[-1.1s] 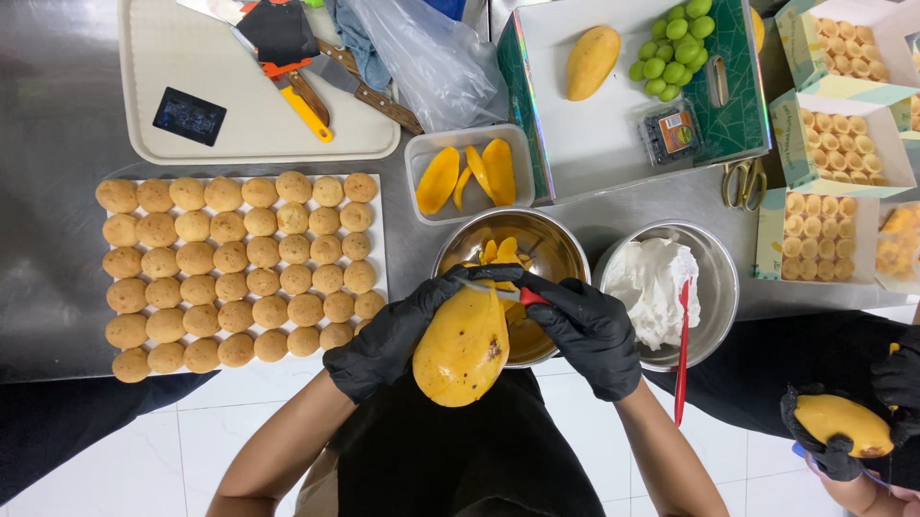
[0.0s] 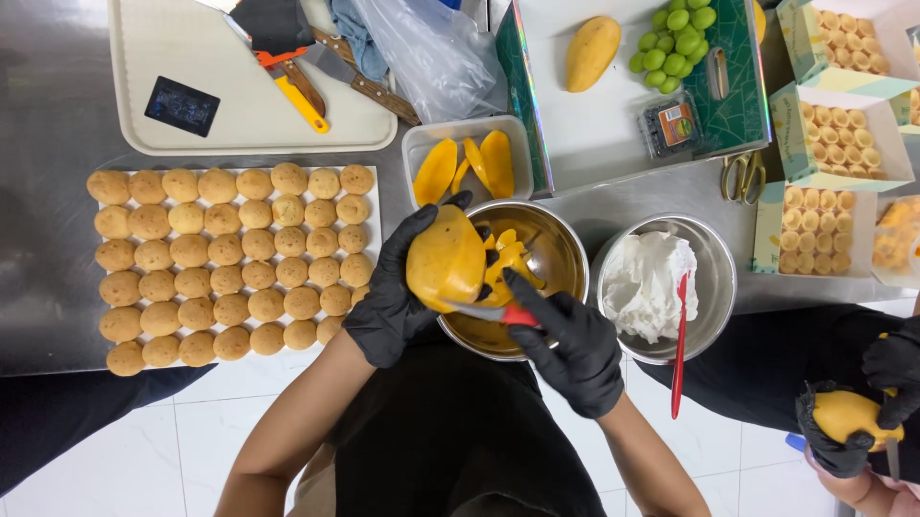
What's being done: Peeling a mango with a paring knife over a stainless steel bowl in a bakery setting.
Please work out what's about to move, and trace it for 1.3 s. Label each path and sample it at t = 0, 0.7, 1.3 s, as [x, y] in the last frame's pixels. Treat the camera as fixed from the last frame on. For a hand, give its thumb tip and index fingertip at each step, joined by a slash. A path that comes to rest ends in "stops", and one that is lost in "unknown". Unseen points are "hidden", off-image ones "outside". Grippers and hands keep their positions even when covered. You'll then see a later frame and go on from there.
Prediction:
large yellow mango: [446, 260] [451, 263] [452, 280]
left hand: [429, 213]/[467, 199] [432, 220]/[450, 191] [442, 242]/[465, 203]
right hand: [523, 318]/[525, 272] [504, 315]/[507, 280] [514, 313]/[512, 276]

